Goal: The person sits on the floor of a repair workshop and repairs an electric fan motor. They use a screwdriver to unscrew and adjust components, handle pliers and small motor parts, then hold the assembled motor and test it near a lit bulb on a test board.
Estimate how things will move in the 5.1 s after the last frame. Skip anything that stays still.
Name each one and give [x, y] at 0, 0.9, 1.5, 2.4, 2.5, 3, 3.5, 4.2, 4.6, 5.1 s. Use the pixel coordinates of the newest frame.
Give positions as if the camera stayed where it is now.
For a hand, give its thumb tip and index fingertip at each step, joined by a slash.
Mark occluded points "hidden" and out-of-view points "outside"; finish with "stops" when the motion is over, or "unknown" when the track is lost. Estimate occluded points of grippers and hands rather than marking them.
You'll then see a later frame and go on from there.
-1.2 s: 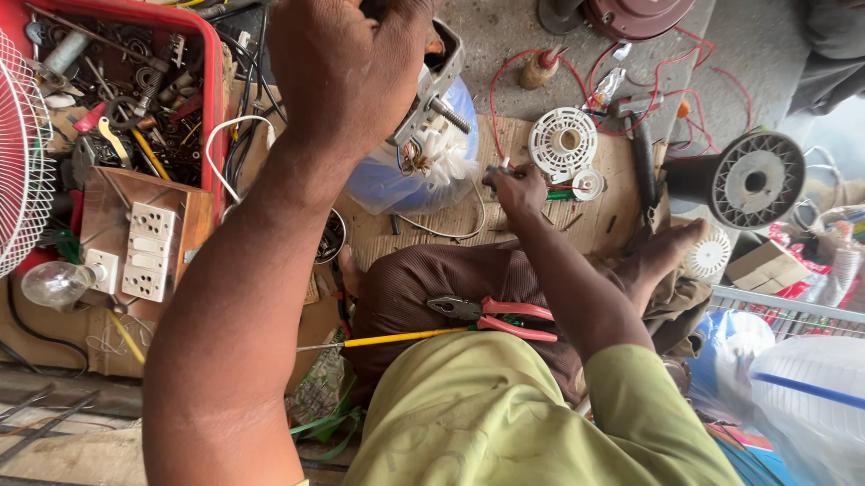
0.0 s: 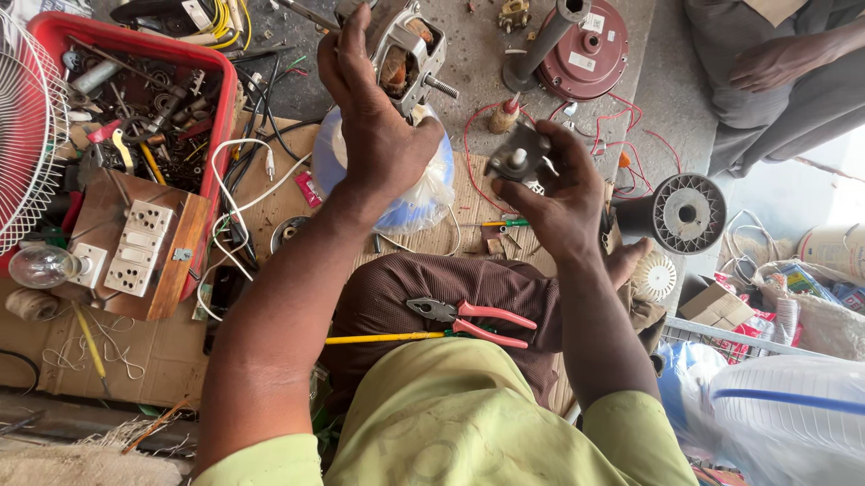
metal fan motor: [401, 57] [411, 56] [410, 55] [364, 62] [366, 61] [376, 67] [372, 64] stops
black gearbox with white knob: [520, 155] [459, 108] [453, 102] [401, 108] [401, 108] [398, 113] [396, 109] [394, 102] stops
red-handled pliers: [462, 319] [462, 319] [462, 319] [462, 319] [462, 319] [462, 319] [462, 319] [477, 339] [473, 350] [478, 361]
left hand: [424, 112]/[356, 22] [421, 125]/[366, 18] [419, 127]/[368, 18] [413, 133]/[394, 73] [408, 135]/[391, 75] [422, 136]/[397, 76] [417, 140]/[393, 76] [413, 132]/[390, 72] stops
right hand: [499, 188]/[536, 127] [438, 148]/[479, 73] [432, 145]/[474, 64] [388, 150]/[429, 74] [386, 153]/[428, 74] [444, 272]/[447, 274] [435, 336]/[430, 315] [432, 347]/[440, 331] [444, 347]/[448, 336] [450, 362]/[456, 346]

